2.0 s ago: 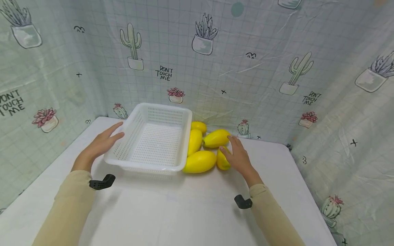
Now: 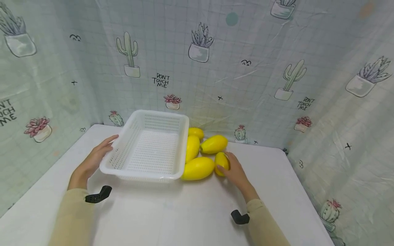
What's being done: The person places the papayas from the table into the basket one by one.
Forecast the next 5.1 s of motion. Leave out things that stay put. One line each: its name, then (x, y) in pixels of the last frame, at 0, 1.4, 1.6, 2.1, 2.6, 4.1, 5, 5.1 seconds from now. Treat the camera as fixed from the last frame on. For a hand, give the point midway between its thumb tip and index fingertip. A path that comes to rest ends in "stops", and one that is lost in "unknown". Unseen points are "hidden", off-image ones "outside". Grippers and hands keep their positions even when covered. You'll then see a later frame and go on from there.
small yellow papaya: (222, 164) hidden (223, 161) (222, 160) (221, 158) (215, 155) (208, 152) (208, 152)

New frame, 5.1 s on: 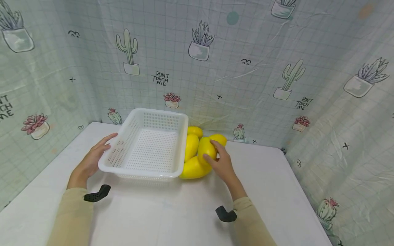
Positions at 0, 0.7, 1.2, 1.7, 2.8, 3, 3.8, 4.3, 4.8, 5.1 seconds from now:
small yellow papaya: (207, 151) (203, 149) (199, 149) (195, 149) (187, 148) (185, 148) (178, 149) (141, 166) stops
right hand: (205, 147) (201, 145) (198, 143) (195, 143) (187, 143) (185, 143) (180, 143) (183, 143) (187, 145) (189, 146)

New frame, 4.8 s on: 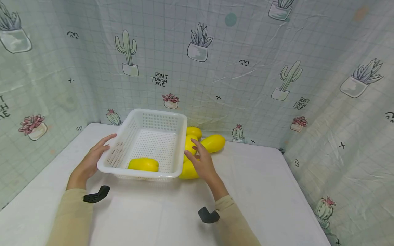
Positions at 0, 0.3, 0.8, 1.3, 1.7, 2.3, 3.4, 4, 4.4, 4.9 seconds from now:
right hand: (186, 145) (188, 146) (190, 147) (192, 148) (194, 149) (196, 150) (199, 154) (200, 156) (199, 157) (198, 160)

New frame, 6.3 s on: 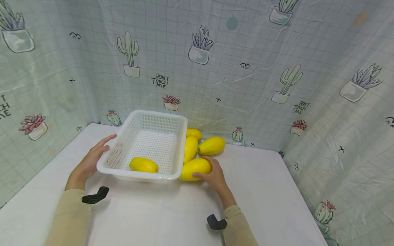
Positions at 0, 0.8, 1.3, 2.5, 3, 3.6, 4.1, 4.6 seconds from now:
large yellow papaya: (195, 169) (198, 168) (200, 167) (203, 162) (202, 161) (201, 160) (199, 158) (198, 156)
right hand: (197, 165) (200, 164) (202, 162) (207, 158) (207, 157) (206, 155) stops

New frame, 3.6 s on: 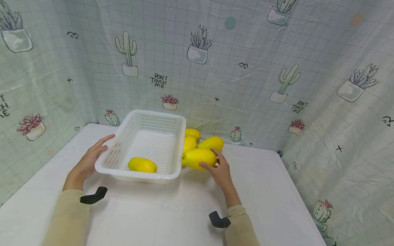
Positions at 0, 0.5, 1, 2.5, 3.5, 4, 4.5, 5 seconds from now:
large yellow papaya: (199, 159) (198, 158) (196, 156) (191, 150) (186, 148) (184, 148) (183, 148) (181, 148)
right hand: (204, 155) (204, 154) (204, 153) (203, 149) (199, 148) (198, 147) (196, 147) (194, 146)

